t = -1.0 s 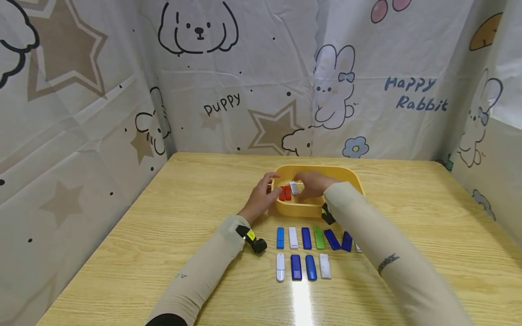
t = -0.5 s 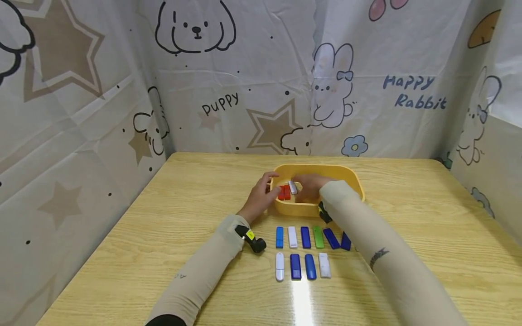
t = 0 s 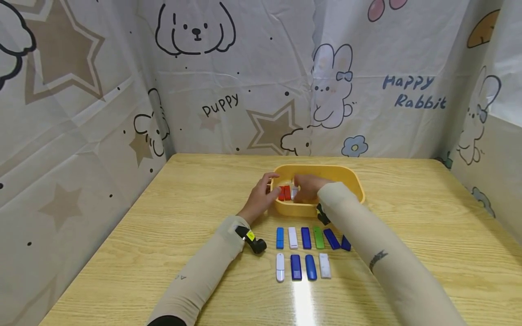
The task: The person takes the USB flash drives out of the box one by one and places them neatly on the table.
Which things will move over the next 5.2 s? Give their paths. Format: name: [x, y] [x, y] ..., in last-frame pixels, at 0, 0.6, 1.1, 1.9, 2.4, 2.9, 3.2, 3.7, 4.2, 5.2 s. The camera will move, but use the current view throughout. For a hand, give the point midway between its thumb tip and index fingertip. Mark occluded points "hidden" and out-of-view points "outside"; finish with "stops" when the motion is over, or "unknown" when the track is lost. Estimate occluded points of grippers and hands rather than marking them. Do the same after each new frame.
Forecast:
white USB flash drive: [294, 191] [295, 195] [296, 194] [310, 197] [323, 226] [340, 258] [340, 263] stops
right hand: [287, 193] [289, 196] [291, 195] [304, 199] [316, 227] [335, 256] [335, 261] stops

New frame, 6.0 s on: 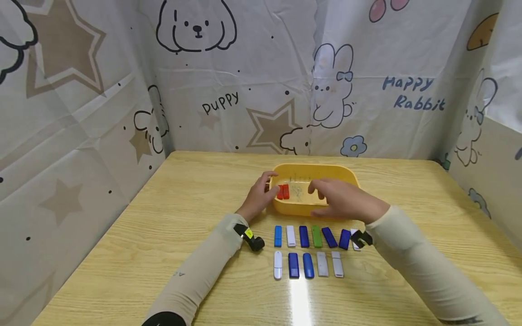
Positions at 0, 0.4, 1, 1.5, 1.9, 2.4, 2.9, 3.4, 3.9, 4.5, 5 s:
red USB flash drive: [286, 191] [286, 191] [286, 191] [286, 192] [285, 192] [285, 192] [289, 192] [294, 185] [308, 188] [333, 230] [347, 254]
right hand: [303, 204] [292, 186] [283, 186] [281, 190] [280, 191] [280, 192] [283, 195] [287, 191] [301, 191] [324, 230] [337, 254]

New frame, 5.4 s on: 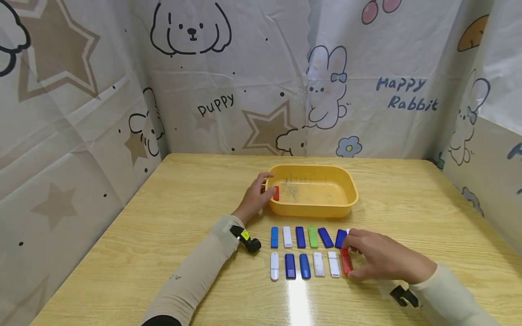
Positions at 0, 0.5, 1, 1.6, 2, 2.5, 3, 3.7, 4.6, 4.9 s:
right hand: [335, 261] [336, 263] [334, 263] [335, 264] [333, 264] [334, 264] [330, 245] [292, 197] [274, 193] [272, 193]

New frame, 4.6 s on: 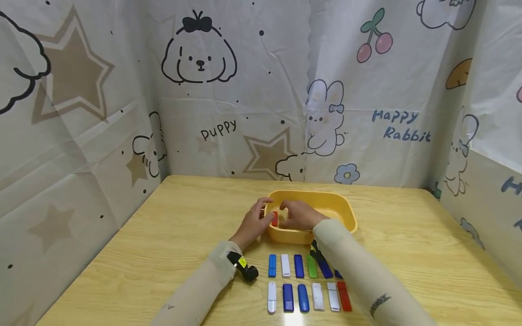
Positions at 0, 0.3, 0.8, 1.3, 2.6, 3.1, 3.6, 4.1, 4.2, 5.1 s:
red USB flash drive: [275, 219] [275, 219] [275, 220] [275, 220] [282, 222] [282, 222] [295, 212] [328, 242] [336, 249] [359, 300]
right hand: [274, 215] [272, 215] [271, 217] [271, 218] [276, 224] [276, 222] [290, 214] [323, 240] [330, 248] [350, 294]

